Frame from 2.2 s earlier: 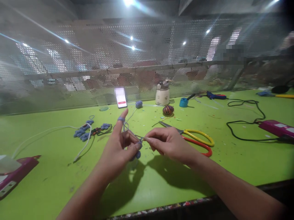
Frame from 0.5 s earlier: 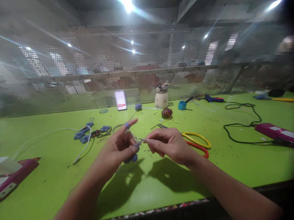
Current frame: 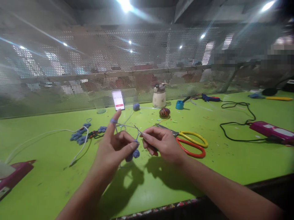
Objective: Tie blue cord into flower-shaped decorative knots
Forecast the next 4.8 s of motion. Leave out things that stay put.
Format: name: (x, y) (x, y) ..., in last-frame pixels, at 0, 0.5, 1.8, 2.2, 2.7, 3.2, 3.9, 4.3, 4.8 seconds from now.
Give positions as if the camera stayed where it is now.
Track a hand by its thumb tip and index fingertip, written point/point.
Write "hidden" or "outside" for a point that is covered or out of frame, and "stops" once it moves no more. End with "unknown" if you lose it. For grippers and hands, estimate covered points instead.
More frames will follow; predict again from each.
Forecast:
blue cord flower piece: (134, 154) (128, 154) (116, 153) (131, 162) (137, 150) (139, 147) (135, 148) (133, 150) (133, 150)
left hand: (140, 143)/(120, 112) (134, 142)/(134, 124) (123, 143)/(127, 123) (140, 152)/(133, 118) (139, 150)/(135, 118) (142, 148)/(135, 121) (138, 146)/(134, 125) (136, 149)/(137, 128) (134, 152)/(134, 123)
right hand: (141, 135)/(142, 140) (145, 142)/(145, 147) (144, 143)/(144, 148) (141, 143)/(137, 141) (140, 142)/(134, 140) (146, 135)/(139, 131) (146, 140)/(137, 137) (145, 139)/(136, 136) (145, 137)/(138, 134)

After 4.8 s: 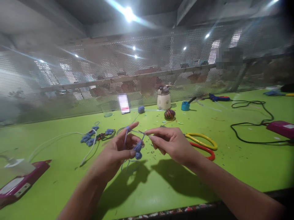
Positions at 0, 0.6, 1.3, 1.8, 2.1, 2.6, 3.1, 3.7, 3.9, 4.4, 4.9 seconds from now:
blue cord flower piece: (138, 151) (135, 151) (127, 149) (139, 152) (140, 152) (140, 150) (144, 150) (146, 154) (146, 158) (147, 160) (146, 160)
green-handled crochet hook: (148, 135) (148, 136) (148, 139) (148, 135) (147, 139) (149, 134) (150, 134) (150, 141) (152, 144) (156, 150) (157, 150)
left hand: (139, 153)/(139, 125) (137, 152)/(135, 124) (126, 149)/(130, 123) (141, 153)/(143, 128) (142, 156)/(138, 121) (143, 155)/(141, 124) (147, 159)/(148, 125) (146, 159)/(149, 129) (146, 161)/(148, 134) (147, 160)/(152, 144) (146, 161)/(152, 139)
right hand: (150, 139)/(143, 135) (149, 138)/(143, 137) (150, 142)/(144, 142) (148, 139)/(142, 136) (148, 141)/(140, 136) (151, 137)/(145, 131) (150, 140)/(142, 133) (153, 145)/(144, 141) (154, 149)/(145, 147) (160, 153)/(150, 153) (159, 153)/(149, 153)

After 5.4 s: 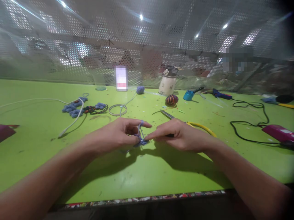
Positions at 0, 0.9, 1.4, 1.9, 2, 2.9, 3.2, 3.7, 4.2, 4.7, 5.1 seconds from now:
blue cord flower piece: (142, 142) (140, 141) (141, 124) (143, 121) (144, 120) (137, 130) (139, 128) (141, 127) (135, 126) (138, 132) (139, 136)
green-handled crochet hook: (153, 139) (149, 139) (149, 127) (149, 125) (149, 123) (148, 128) (152, 127) (152, 127) (150, 131) (152, 133) (158, 135)
left hand: (142, 141)/(151, 128) (143, 140)/(147, 131) (139, 124)/(146, 116) (143, 124)/(145, 111) (147, 123)/(144, 110) (140, 126)/(138, 125) (143, 122)/(137, 102) (146, 124)/(125, 97) (148, 129)/(130, 102) (149, 137)/(135, 102) (152, 143)/(140, 103)
right hand: (157, 139)/(144, 140) (160, 139)/(143, 140) (147, 131)/(140, 125) (146, 127)/(142, 123) (146, 125)/(143, 122) (155, 132)/(139, 128) (149, 131)/(141, 126) (147, 130)/(143, 129) (144, 133)/(145, 132) (151, 134)/(148, 135) (158, 137)/(157, 138)

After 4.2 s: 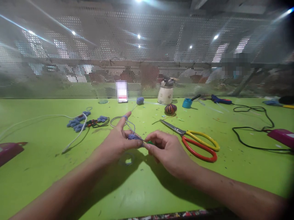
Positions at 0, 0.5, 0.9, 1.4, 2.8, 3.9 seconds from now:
blue cord flower piece: (135, 138) (137, 144) (138, 149) (139, 154) (144, 143) (141, 151)
green-handled crochet hook: (149, 142) (150, 145) (156, 147) (159, 150) (151, 137) (150, 144)
left hand: (147, 141)/(129, 114) (146, 150)/(134, 114) (150, 156)/(139, 116) (147, 162)/(146, 119) (146, 137)/(144, 120) (148, 137)/(148, 123)
right hand: (143, 145)/(144, 144) (150, 146)/(147, 147) (156, 149)/(155, 150) (160, 150)/(160, 156) (152, 141)/(142, 135) (145, 147)/(145, 151)

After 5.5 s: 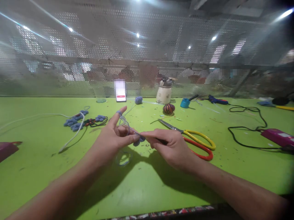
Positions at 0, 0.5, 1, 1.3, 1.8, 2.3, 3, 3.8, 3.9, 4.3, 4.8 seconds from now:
blue cord flower piece: (139, 140) (140, 145) (143, 149) (143, 150) (143, 149) (143, 150) (143, 151) (144, 148) (144, 147) (145, 149) (144, 151)
green-handled crochet hook: (148, 137) (148, 140) (153, 144) (154, 146) (154, 144) (153, 145) (153, 144) (153, 142) (153, 142) (154, 144) (153, 144)
left hand: (142, 135)/(125, 109) (145, 141)/(134, 114) (145, 146)/(140, 117) (144, 152)/(145, 121) (146, 150)/(146, 123) (147, 153)/(149, 128) (146, 153)/(150, 132) (146, 150)/(150, 128) (145, 150)/(149, 127) (145, 150)/(148, 126) (146, 156)/(152, 130)
right hand: (149, 140)/(138, 135) (145, 143)/(140, 141) (147, 153)/(149, 152) (150, 157)/(153, 153) (150, 153)/(151, 151) (149, 154)/(151, 153) (151, 152)/(150, 153) (149, 149)/(151, 148) (149, 150)/(151, 148) stops

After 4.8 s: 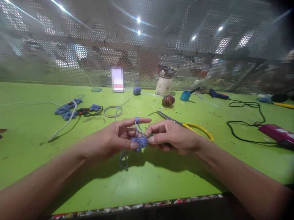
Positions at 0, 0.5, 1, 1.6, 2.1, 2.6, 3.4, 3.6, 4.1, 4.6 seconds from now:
blue cord flower piece: (140, 142) (140, 141) (139, 143) (139, 139) (139, 139) (139, 139) (138, 136) (138, 137) (137, 136) (134, 132)
green-handled crochet hook: (151, 136) (150, 135) (149, 135) (148, 133) (149, 134) (148, 133) (148, 131) (148, 132) (146, 131) (147, 130)
left hand: (142, 147)/(150, 121) (142, 145)/(148, 120) (142, 146)/(149, 120) (139, 140)/(146, 121) (141, 138)/(146, 120) (142, 143)/(146, 117) (140, 137)/(141, 114) (140, 140)/(142, 117) (138, 131)/(141, 117) (135, 128)/(139, 112)
right hand: (147, 143)/(148, 142) (146, 143)/(148, 141) (145, 143)/(146, 142) (145, 140)/(147, 140) (145, 141)/(148, 140) (144, 139)/(147, 141) (146, 137)/(142, 132) (146, 137)/(140, 132) (144, 134)/(140, 132) (146, 133)/(138, 132)

